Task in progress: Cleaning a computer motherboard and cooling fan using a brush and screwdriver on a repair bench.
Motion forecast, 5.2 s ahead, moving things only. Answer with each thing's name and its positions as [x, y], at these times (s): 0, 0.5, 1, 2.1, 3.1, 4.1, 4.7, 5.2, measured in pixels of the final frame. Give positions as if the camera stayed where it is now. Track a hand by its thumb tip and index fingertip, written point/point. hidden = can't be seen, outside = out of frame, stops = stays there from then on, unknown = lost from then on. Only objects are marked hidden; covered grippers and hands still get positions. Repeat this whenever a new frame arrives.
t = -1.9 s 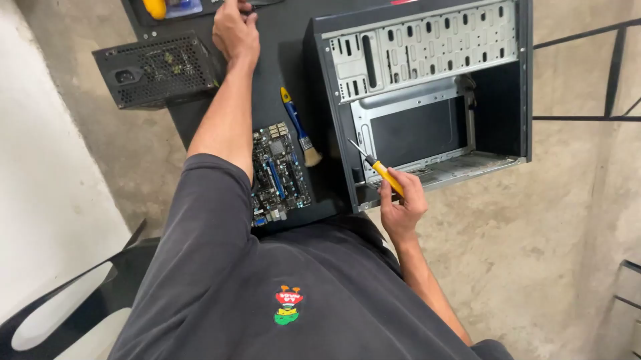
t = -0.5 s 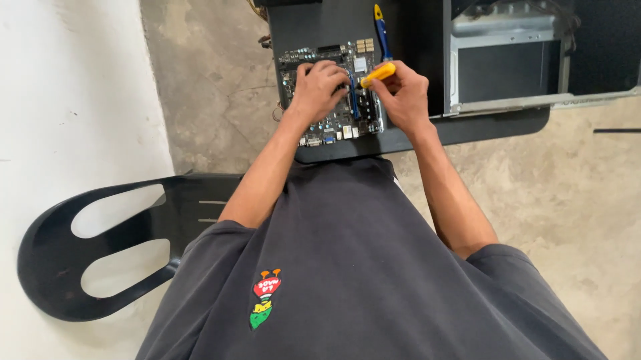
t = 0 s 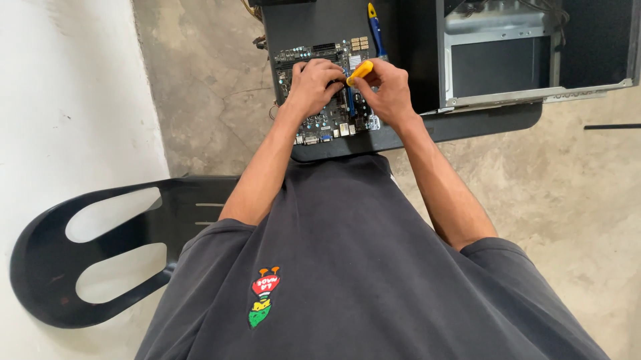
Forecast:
yellow-handled screwdriver: [358, 73] [355, 76] [354, 74] hidden [347, 84] stops
left hand: [341, 85]/[345, 81] [341, 85]/[344, 84] [343, 87]/[342, 85] [334, 97]/[335, 70] [339, 102]/[339, 70] [340, 89]/[342, 73] stops
right hand: [352, 78]/[356, 74] [349, 82]/[353, 75] [350, 81]/[351, 69] [342, 77]/[343, 79] [342, 85]/[364, 81] [342, 71]/[368, 74] [341, 74]/[366, 80] [341, 75]/[368, 80]

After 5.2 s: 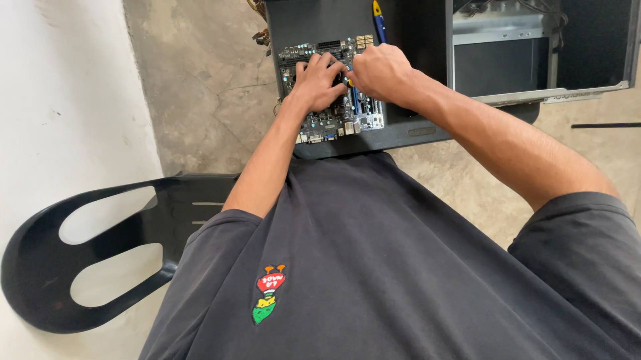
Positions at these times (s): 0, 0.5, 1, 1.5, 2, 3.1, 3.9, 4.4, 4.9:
left hand: [346, 86]/[344, 74] [345, 85]/[345, 75] [345, 79]/[342, 68] [339, 99]/[340, 65] [337, 95]/[338, 73] [341, 99]/[336, 66] [340, 100]/[339, 62] [340, 99]/[339, 66] [343, 100]/[344, 60]
right hand: [345, 73]/[371, 79] [348, 87]/[371, 81] [355, 77]/[359, 84] [352, 74]/[359, 81] [337, 85]/[362, 79] [353, 71]/[330, 59] [349, 72]/[352, 66] [357, 69]/[358, 69] [348, 74]/[350, 66]

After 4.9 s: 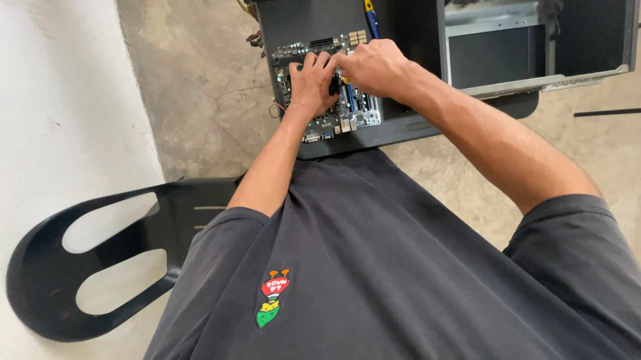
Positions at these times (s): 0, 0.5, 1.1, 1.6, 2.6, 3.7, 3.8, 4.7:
yellow-handled screwdriver: [346, 79] [346, 77] [345, 75] [347, 78] hidden [391, 106] stops
right hand: [341, 70]/[343, 62] [335, 77]/[337, 66] [339, 82]/[347, 69] [356, 71]/[339, 65] [352, 63]/[360, 61] [351, 78]/[345, 74] [347, 75]/[341, 72] [334, 82]/[334, 81]

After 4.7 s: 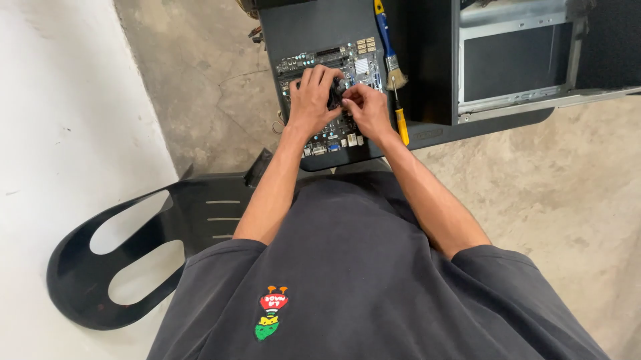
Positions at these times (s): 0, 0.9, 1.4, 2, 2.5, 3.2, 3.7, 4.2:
left hand: [343, 104]/[339, 80] [341, 109]/[338, 77] [341, 109]/[337, 73] [343, 124]/[331, 77] [324, 135]/[292, 114] [330, 134]/[290, 90] [329, 133]/[300, 76] [301, 121]/[303, 80]
right hand: [343, 100]/[343, 98] outside outside [382, 33]/[379, 24] outside [337, 43]/[327, 23] [338, 117]/[321, 70] [335, 116]/[323, 76]

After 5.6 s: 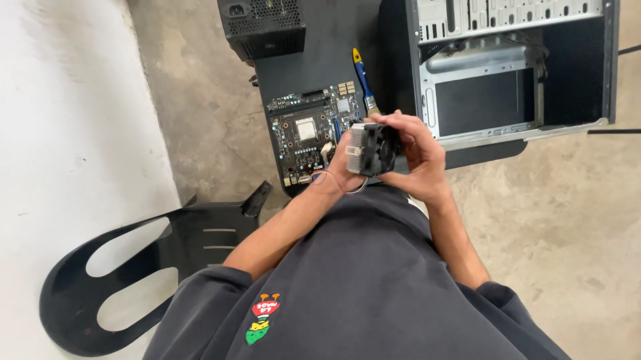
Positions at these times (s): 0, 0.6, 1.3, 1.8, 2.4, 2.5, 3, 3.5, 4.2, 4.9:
black CPU cooling fan with heatsink: [374, 149] [421, 111] [461, 103] [437, 99] [339, 33] [334, 34] [329, 37] stops
left hand: [367, 114]/[380, 125] [349, 25]/[368, 40] outside outside [258, 176]/[259, 173] [246, 193]/[245, 189] [257, 178]/[256, 174] [273, 136]/[269, 120] [276, 143]/[275, 122] [293, 141]/[290, 117]
right hand: [367, 175]/[388, 123] [415, 142]/[444, 87] [455, 118]/[485, 79] [434, 113]/[455, 69] [349, 49]/[338, 12] [343, 51]/[332, 14] [333, 56]/[332, 24] [321, 141]/[318, 121] [322, 132]/[325, 124] [325, 127]/[321, 124]

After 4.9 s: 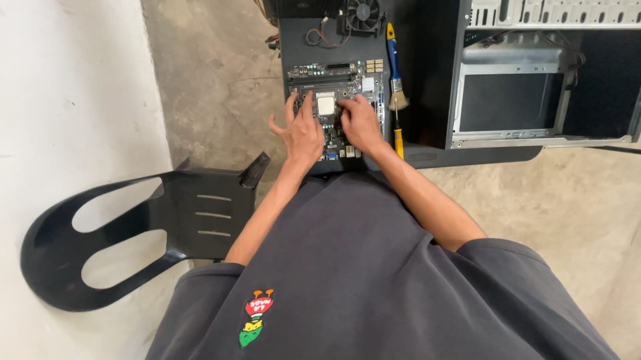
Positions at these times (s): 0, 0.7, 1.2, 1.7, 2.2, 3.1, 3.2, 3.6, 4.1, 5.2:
motherboard: [337, 110] [337, 110] [337, 110] [337, 110] [337, 110] [337, 111] [336, 109] [332, 109] [351, 127] [581, 116]
square silver CPU chip: [325, 105] [332, 105] [362, 83] outside outside hidden hidden hidden hidden hidden
left hand: [311, 119]/[311, 94] [317, 120]/[298, 87] [292, 127]/[276, 99] unknown
right hand: [344, 109]/[339, 105] [331, 116]/[341, 99] [348, 84]/[363, 75] outside outside [371, 129]/[387, 120] [373, 123]/[384, 122] [374, 118]/[380, 122] [376, 101]/[421, 76] [628, 143]/outside

